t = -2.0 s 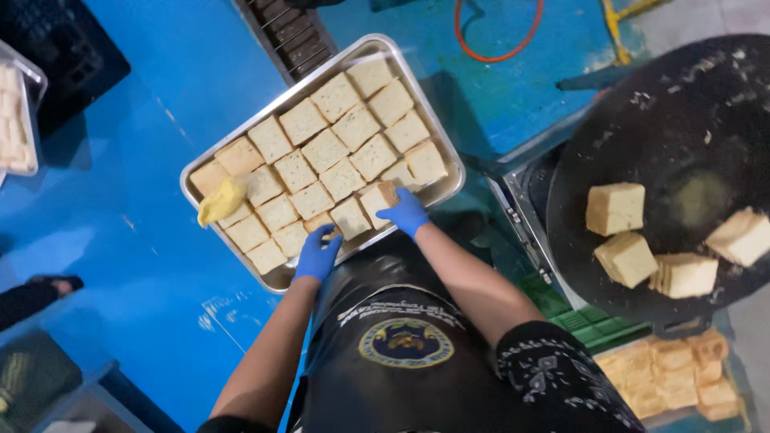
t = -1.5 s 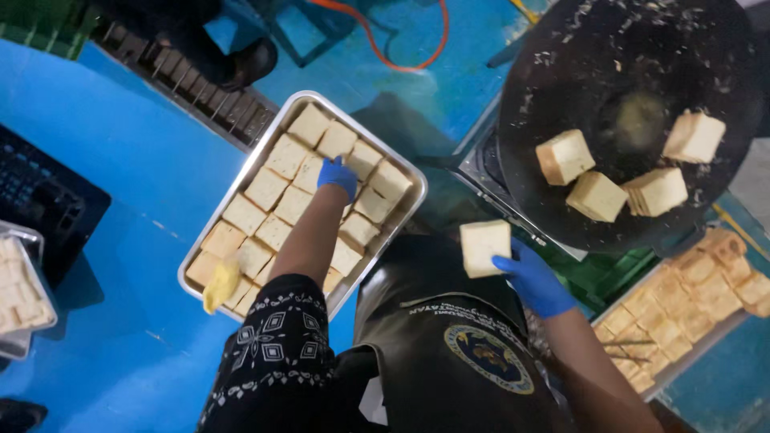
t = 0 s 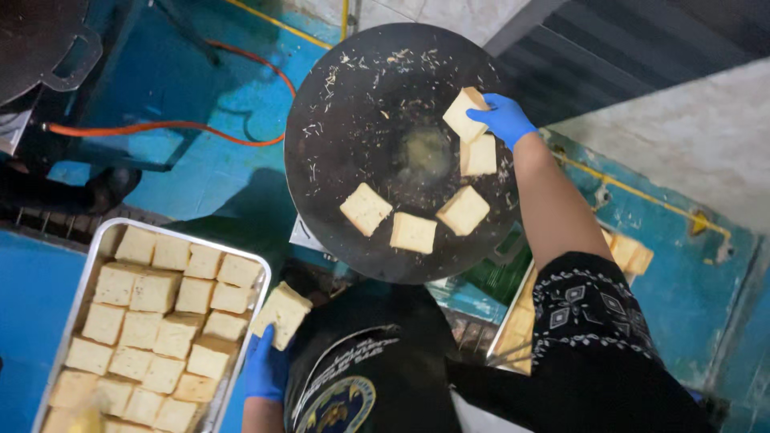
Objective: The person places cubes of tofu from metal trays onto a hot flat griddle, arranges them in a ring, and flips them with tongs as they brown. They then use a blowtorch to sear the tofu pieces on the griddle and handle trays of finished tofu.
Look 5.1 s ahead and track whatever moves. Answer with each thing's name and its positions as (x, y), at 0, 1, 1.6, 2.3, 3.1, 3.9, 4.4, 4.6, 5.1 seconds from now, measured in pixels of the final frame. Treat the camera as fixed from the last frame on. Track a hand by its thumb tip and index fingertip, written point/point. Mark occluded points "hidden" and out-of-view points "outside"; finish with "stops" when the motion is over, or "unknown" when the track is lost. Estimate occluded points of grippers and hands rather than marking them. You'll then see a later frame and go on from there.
pale tofu cube: (467, 114) (446, 101) (451, 96) stops
pale tofu cube: (283, 314) (322, 307) (370, 256) (400, 86) (390, 93) hidden hidden hidden (404, 89)
pale tofu cube: (209, 360) (209, 360) (209, 360) (209, 360) (209, 360) (209, 360) (207, 354) (217, 346) (320, 302)
pale tofu cube: (176, 337) (176, 337) (176, 337) (176, 337) (176, 337) (176, 337) (176, 337) (176, 337) (191, 327)
left hand: (268, 328)/(269, 315) (312, 320)/(308, 305) (376, 264)/(360, 243) (309, 308)/(277, 296) (279, 350)/(253, 354) (225, 423)/(221, 422) (218, 420)/(216, 415) (194, 376)/(185, 365) (205, 316)/(206, 310)
right hand: (454, 104)/(458, 93) (446, 123)/(455, 54) (384, 267)/(360, 225) (408, 108)/(388, 39) (393, 116)/(371, 47) (209, 365)/(213, 327) (196, 372)/(215, 332) (201, 360)/(220, 318) (321, 313)/(323, 288)

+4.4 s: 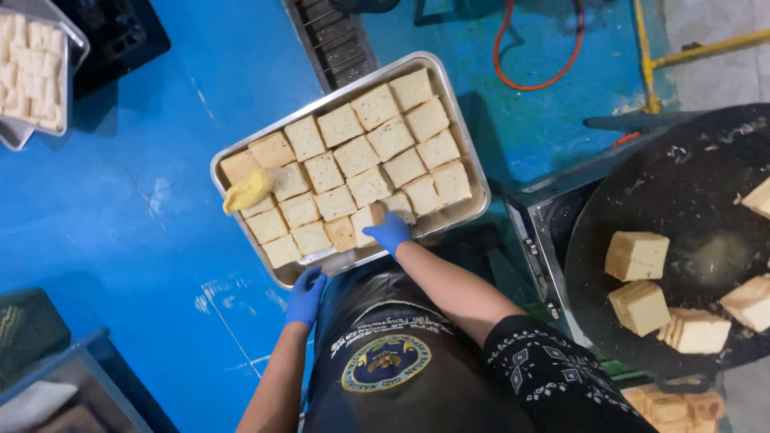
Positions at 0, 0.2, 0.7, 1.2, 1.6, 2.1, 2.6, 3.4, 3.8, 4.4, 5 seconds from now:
pale tofu cube: (367, 223) (387, 227) (509, 285) (507, 298) (606, 264) (727, 181) (715, 180) (723, 180) stops
pale tofu cube: (369, 185) (369, 185) (384, 190) (399, 196) (411, 200) (443, 235) (464, 215) (639, 204) (651, 207) (657, 222) (657, 222)
left hand: (326, 273)/(321, 264) (350, 230)/(345, 213) (383, 189)/(382, 183) (373, 202)/(379, 190) (410, 198)/(388, 185) (431, 232)/(414, 207) (450, 214)/(432, 184) (649, 189)/(632, 164) (623, 203)/(646, 169) (646, 195)/(706, 163) (657, 199)/(712, 196)
right hand: (352, 228)/(381, 209) (372, 228)/(400, 206) (510, 297)/(514, 274) (510, 310)/(513, 289) (610, 272)/(607, 253) (740, 165)/(727, 177) (697, 172)/(746, 179) (582, 254)/(650, 231) (580, 266)/(638, 238) (607, 327)/(655, 310) (590, 326)/(637, 310)

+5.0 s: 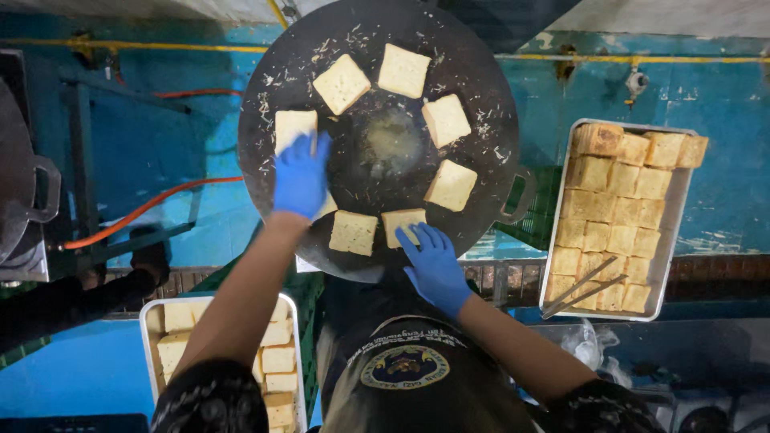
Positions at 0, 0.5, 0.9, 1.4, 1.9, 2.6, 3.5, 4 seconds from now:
left hand: (319, 168)/(325, 130) (350, 231)/(361, 207) (359, 241)/(370, 202) (365, 295)/(368, 291) (328, 370)/(364, 345) (350, 371)/(344, 353) (390, 343)/(379, 333) (382, 401)/(369, 398)
right hand: (406, 270)/(399, 231) (412, 233)/(391, 199) (406, 253)/(393, 212) (415, 285)/(414, 274) outside/(338, 414) (484, 382)/(486, 357) (556, 319)/(568, 312) (546, 292)/(563, 303)

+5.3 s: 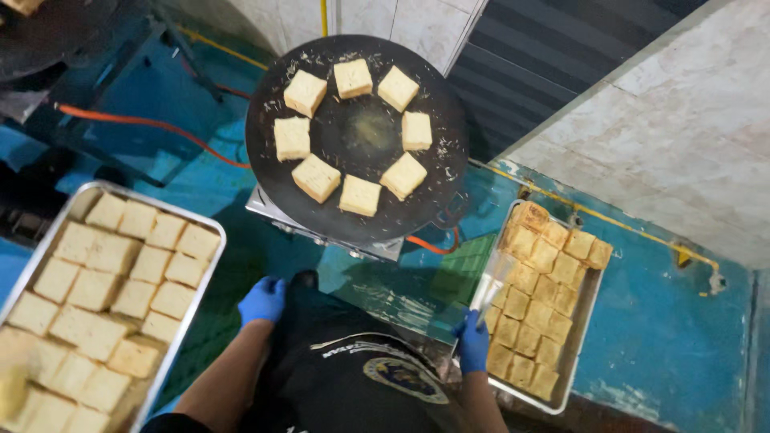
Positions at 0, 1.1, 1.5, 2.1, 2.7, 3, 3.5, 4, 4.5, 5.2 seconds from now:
pale tofu cube: (403, 176) (403, 176) (403, 176) (372, 202) (352, 204) (359, 196) (355, 191) (356, 190) (365, 173) (365, 173)
pale tofu cube: (416, 131) (416, 131) (416, 131) (416, 131) (416, 131) (416, 131) (416, 131) (416, 131) (416, 131) (414, 166)
metal tongs: (486, 292) (395, 256) (392, 242) (395, 251) (400, 237) (398, 235) (391, 239) (393, 238) (440, 233) (435, 228)
left hand: (286, 278)/(278, 276) (363, 243)/(361, 208) (363, 239)/(358, 206) (366, 234)/(367, 216) (344, 236)/(345, 218) (357, 223)/(357, 200) (351, 225)/(339, 202) (347, 231)/(342, 209) (361, 248)/(361, 213) (399, 198)/(405, 174)
right hand: (473, 302)/(460, 309) (393, 268)/(393, 282) (392, 251)/(389, 263) (397, 285)/(415, 262) (400, 265)/(418, 251) (398, 260)/(411, 247) (396, 266)/(411, 245) (406, 263)/(417, 241) (443, 265)/(450, 254) (455, 240)/(450, 248)

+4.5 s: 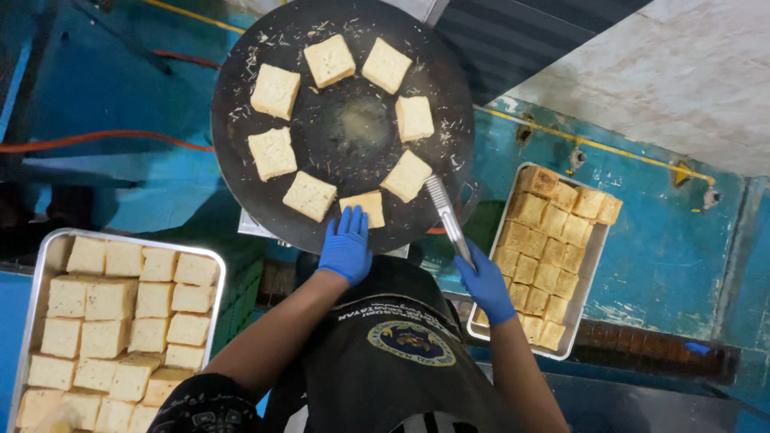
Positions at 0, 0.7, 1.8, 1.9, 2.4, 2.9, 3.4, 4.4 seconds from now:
metal tongs: (449, 220) (443, 211) (435, 213) (442, 219) (473, 179) (466, 134) (454, 128) (500, 130)
left hand: (370, 252)/(363, 214) (401, 189)/(404, 159) (388, 189)/(394, 157) (389, 195)/(399, 159) (412, 205)/(407, 182) (410, 126)/(397, 101) (398, 115)/(386, 92) (408, 146)/(401, 120)
right hand: (457, 260)/(462, 243) (466, 227)/(459, 232) (475, 250)/(460, 215) (480, 259)/(472, 218) (489, 211)/(484, 201) (488, 148)/(485, 155) (476, 145)/(472, 132) (524, 160)/(528, 130)

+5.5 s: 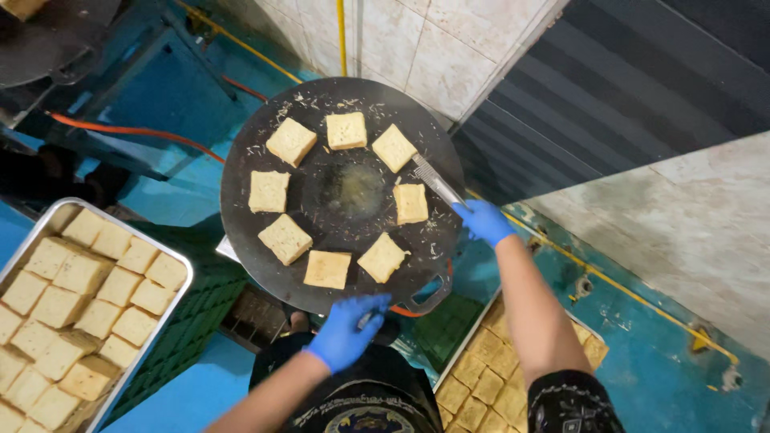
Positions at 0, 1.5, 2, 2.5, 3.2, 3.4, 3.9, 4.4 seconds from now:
pale tofu cube: (393, 148) (399, 120) (389, 148) stops
pale tofu cube: (345, 131) (345, 131) (345, 131) (345, 131) (345, 131) (345, 131) (344, 130) (360, 115)
metal tongs: (439, 183) (439, 149) (430, 169) (409, 198) (386, 191) (380, 193) (368, 180) (379, 155)
left hand: (379, 320)/(387, 298) (339, 346)/(344, 325) (343, 346)/(350, 328) (344, 329)/(356, 313) (278, 301)/(295, 290) (274, 296)/(291, 285) (269, 290)/(286, 275) (272, 286)/(286, 270)
right hand: (451, 203)/(452, 207) (444, 166)/(455, 160) (469, 193)/(451, 165) (422, 231)/(436, 206) (385, 217)/(410, 203) (374, 218)/(395, 210) (367, 188)/(365, 193) (375, 180)/(391, 167)

